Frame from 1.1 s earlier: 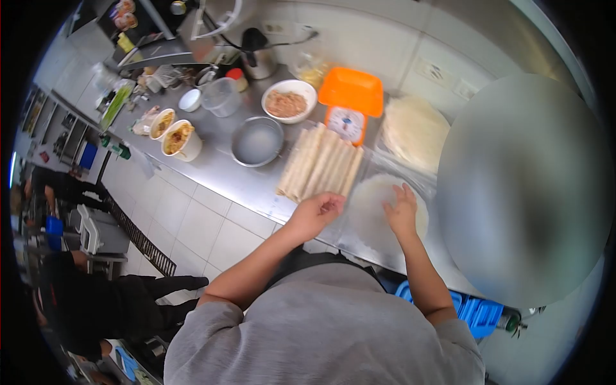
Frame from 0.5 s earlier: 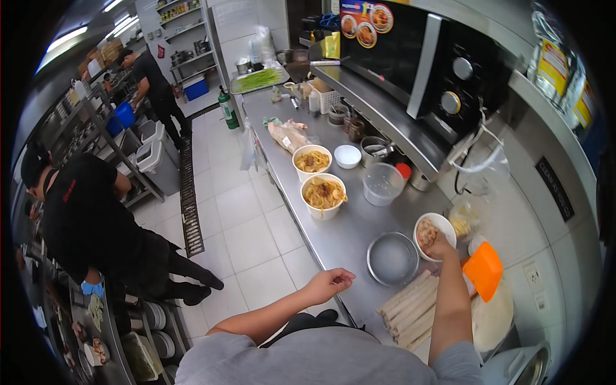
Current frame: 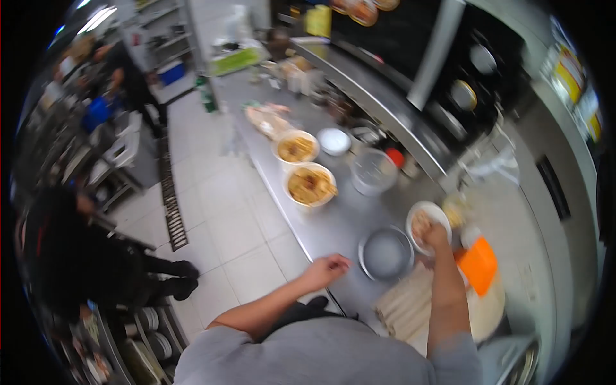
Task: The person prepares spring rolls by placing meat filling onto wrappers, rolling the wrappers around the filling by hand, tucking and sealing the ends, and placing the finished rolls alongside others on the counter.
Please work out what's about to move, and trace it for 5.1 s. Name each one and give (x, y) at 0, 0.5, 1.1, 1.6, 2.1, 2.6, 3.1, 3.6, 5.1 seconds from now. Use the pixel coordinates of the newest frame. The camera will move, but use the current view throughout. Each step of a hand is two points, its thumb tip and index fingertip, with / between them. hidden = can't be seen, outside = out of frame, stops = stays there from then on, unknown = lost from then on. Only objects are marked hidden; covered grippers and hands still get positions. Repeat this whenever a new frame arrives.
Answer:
portion of pink minced meat filling: hidden (424, 239) (480, 266) (478, 266) (478, 266) (478, 266) (479, 266) (480, 268) (419, 359)
left hand: (344, 269)/(348, 265) (336, 267)/(340, 262) (349, 268)/(352, 263) (343, 268)/(348, 263) (333, 264)/(337, 259) (345, 265)/(349, 261) (357, 269)/(360, 265) (357, 270)/(360, 265) (420, 362)/(429, 358)
right hand: (421, 227)/(425, 228) (425, 237)/(428, 231) (484, 268)/(484, 266) (435, 245)/(433, 231) (422, 254)/(417, 237) (463, 247)/(464, 236) (488, 267)/(487, 263) (495, 259)/(497, 259) (419, 369)/(435, 357)

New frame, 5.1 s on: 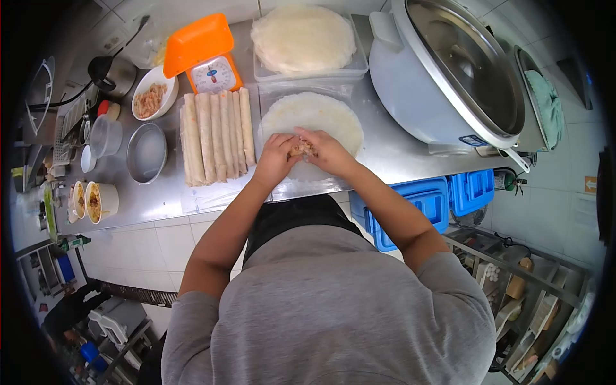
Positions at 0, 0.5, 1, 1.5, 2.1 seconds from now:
portion of pink minced meat filling: (302, 149) (320, 144) (311, 151) (334, 148) hidden
left hand: (299, 153)/(299, 140) (318, 152)/(319, 138) (307, 160)/(307, 144) (332, 155)/(332, 144) (309, 159)/(312, 150)
right hand: (308, 159)/(299, 133) (322, 145)/(319, 129) (323, 156)/(311, 134) (344, 147)/(338, 141) (314, 156)/(306, 133)

